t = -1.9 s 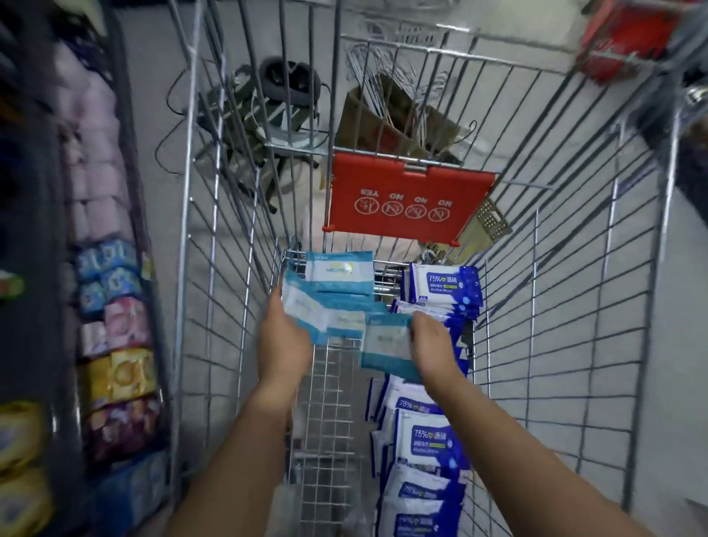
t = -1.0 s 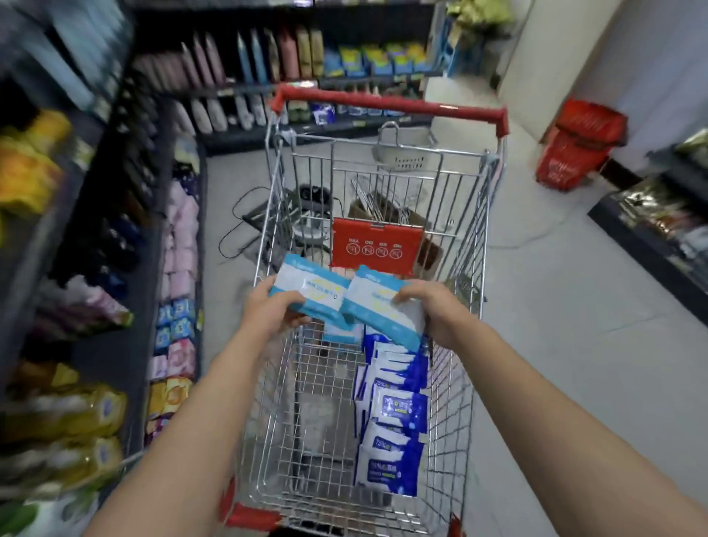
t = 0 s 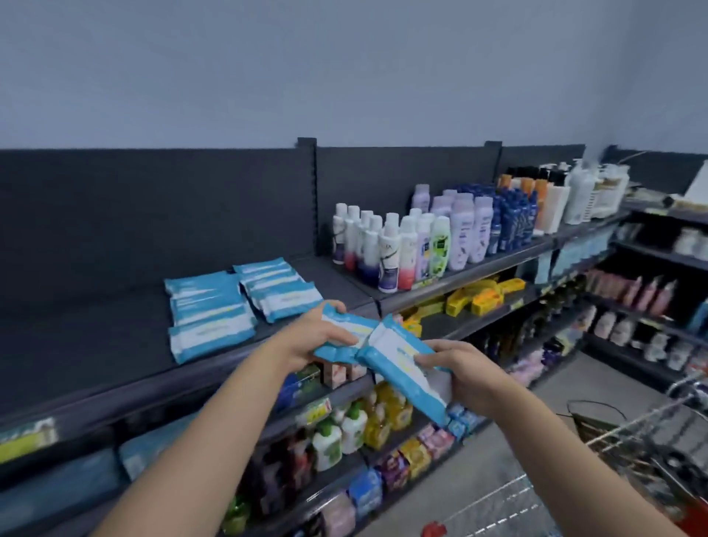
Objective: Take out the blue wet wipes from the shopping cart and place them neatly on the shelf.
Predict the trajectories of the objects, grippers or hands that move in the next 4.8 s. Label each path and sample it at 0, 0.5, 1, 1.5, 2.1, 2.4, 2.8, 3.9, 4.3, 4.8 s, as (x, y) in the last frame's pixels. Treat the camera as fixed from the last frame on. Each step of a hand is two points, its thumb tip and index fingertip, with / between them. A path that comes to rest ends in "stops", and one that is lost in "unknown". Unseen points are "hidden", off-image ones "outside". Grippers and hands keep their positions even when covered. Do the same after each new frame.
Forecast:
light blue wet wipes pack: (346, 335) (277, 296) (290, 295) (288, 292) (283, 298) hidden hidden hidden hidden hidden
light blue wet wipes pack: (405, 369) (333, 295) (317, 276) (315, 279) (304, 275) (297, 304) (294, 306) hidden hidden hidden
left hand: (352, 346)/(348, 315) (282, 297)/(269, 285) (288, 311)/(292, 280) (292, 303)/(289, 273) (294, 271)/(284, 244) (292, 307)/(282, 285) (294, 309)/(289, 290) (551, 437)/(541, 403) (607, 494)/(611, 474) outside
right hand: (413, 363)/(403, 356) (336, 289)/(330, 285) (321, 276)/(317, 269) (323, 283)/(307, 276) (310, 281)/(300, 266) (298, 304)/(283, 286) (298, 306)/(286, 287) (621, 531)/(661, 521) outside outside

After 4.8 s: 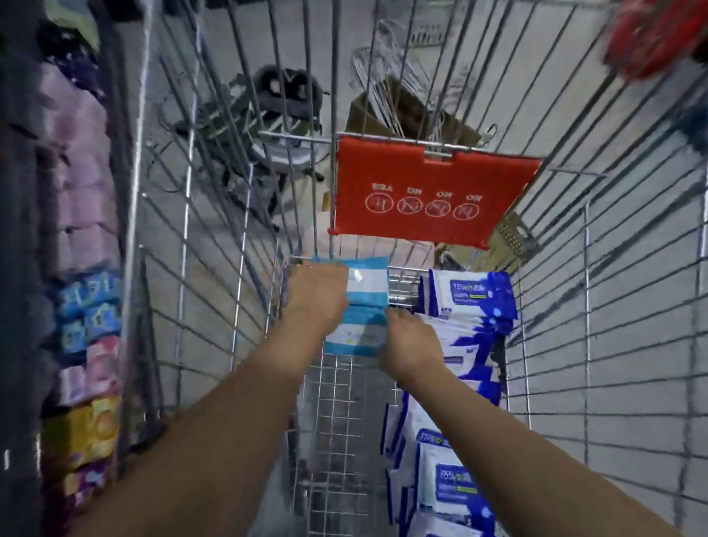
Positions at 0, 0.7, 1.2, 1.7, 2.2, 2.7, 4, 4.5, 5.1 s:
light blue wet wipes pack: (354, 281) (356, 303) (367, 309) hidden hidden hidden hidden hidden hidden
light blue wet wipes pack: (356, 333) (379, 337) (508, 340) hidden hidden hidden hidden hidden hidden
left hand: (343, 296)/(337, 271) (355, 322)/(337, 292) (348, 336)/(342, 293) unknown
right hand: (385, 347)/(386, 317) (410, 360)/(405, 337) (531, 341)/(555, 314) unknown

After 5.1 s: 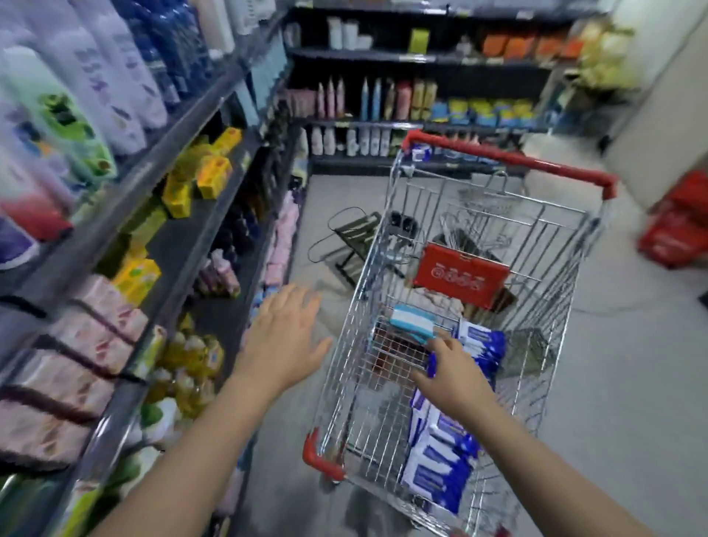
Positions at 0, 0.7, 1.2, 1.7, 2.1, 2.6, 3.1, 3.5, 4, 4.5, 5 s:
light blue wet wipes pack: hidden hidden (415, 326) (420, 284) (382, 277) outside hidden hidden hidden hidden hidden
light blue wet wipes pack: hidden hidden hidden hidden (402, 299) outside outside outside outside outside outside
left hand: (328, 352)/(313, 309) (418, 318)/(413, 307) (413, 351)/(399, 336) (420, 291)/(412, 296) (377, 276)/(374, 235) outside unknown
right hand: (410, 369)/(425, 342) (438, 329)/(443, 323) (427, 331)/(428, 329) (423, 294)/(411, 296) (381, 294)/(379, 285) outside outside outside unknown

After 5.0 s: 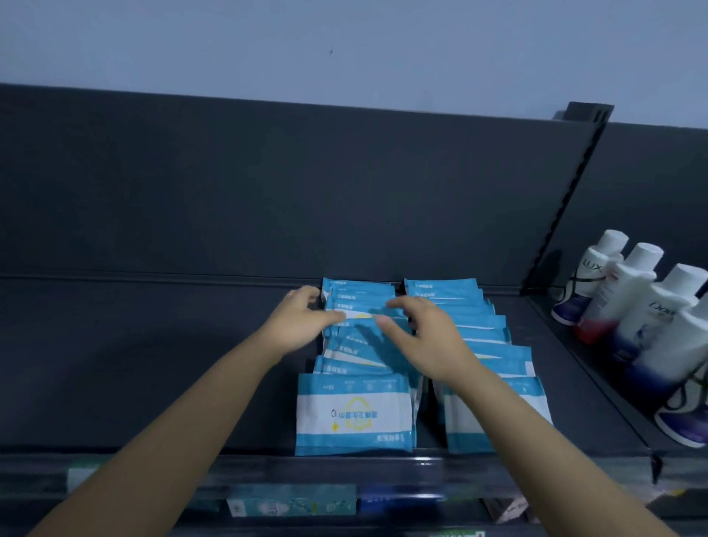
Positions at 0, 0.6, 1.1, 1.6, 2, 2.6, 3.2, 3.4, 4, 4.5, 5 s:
light blue wet wipes pack: (344, 359) (332, 341) (332, 341) (332, 341) (332, 341) (332, 341) (332, 341) (332, 341) (332, 341) hidden hidden
light blue wet wipes pack: (355, 414) (355, 414) (355, 414) (355, 414) (355, 414) (355, 414) (355, 414) (355, 414) (355, 414) (340, 410) (341, 403)
left hand: (345, 313)/(330, 295) (350, 297)/(341, 276) (358, 309)/(335, 299) (332, 362)/(345, 334) (336, 349)/(348, 326) (337, 351)/(335, 318) (347, 321)/(343, 309) (341, 297)/(309, 289) (345, 289)/(325, 272) (338, 413)/(340, 341) (337, 422)/(306, 342)
right hand: (377, 319)/(384, 303) (357, 285)/(378, 282) (383, 315)/(386, 303) (351, 343)/(351, 334) (358, 330)/(378, 312) (358, 331)/(375, 318) (356, 311)/(383, 299) (360, 294)/(390, 287) (357, 284)/(391, 270) (342, 406)/(350, 345) (332, 409)/(351, 375)

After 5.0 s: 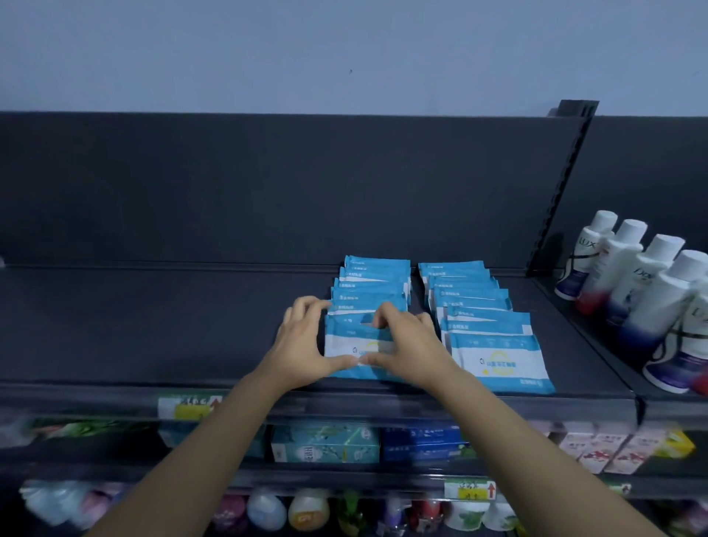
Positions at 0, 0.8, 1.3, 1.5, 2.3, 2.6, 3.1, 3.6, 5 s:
light blue wet wipes pack: hidden hidden hidden outside outside outside outside hidden (369, 353)
light blue wet wipes pack: hidden hidden hidden outside outside outside outside hidden (427, 332)
left hand: (362, 361)/(336, 306) (378, 361)/(379, 313) (485, 421)/(496, 370) outside/(660, 524) outside outside outside unknown
right hand: (358, 354)/(373, 329) (384, 352)/(390, 317) (519, 484)/(532, 440) outside outside outside outside unknown

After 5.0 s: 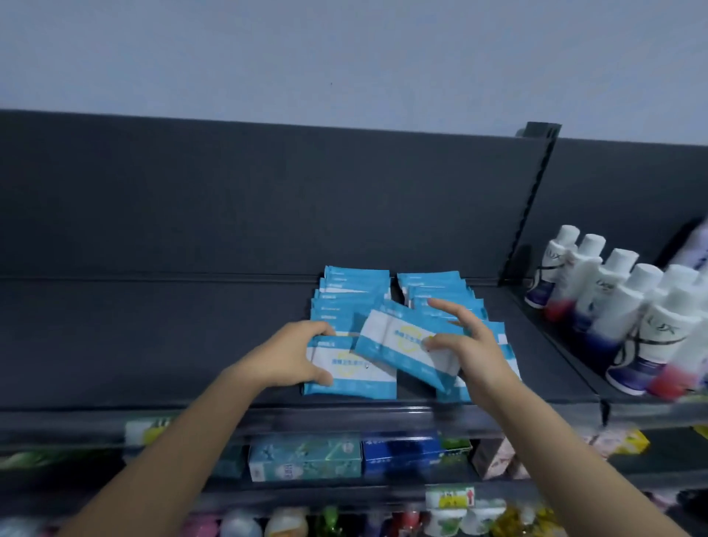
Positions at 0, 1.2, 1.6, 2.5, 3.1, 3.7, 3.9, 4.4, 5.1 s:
light blue wet wipes pack: (352, 367) (347, 340) (347, 340) (347, 340) hidden hidden hidden hidden hidden
light blue wet wipes pack: (409, 344) (347, 370) stops
left hand: (335, 377)/(336, 329) (328, 301)/(305, 296) (330, 265)/(340, 279) (331, 266)/(335, 271) (444, 314)/(422, 279) (442, 297)/(407, 293) (435, 272)/(424, 282) (433, 271)/(411, 280) (420, 277)/(406, 269)
right hand: (421, 344)/(423, 307) (359, 312)/(382, 297) (361, 256)/(375, 274) (364, 253)/(376, 261) (456, 308)/(472, 295) (474, 284)/(475, 290) (470, 263)/(449, 283) (448, 267)/(451, 279) (456, 269)/(453, 270)

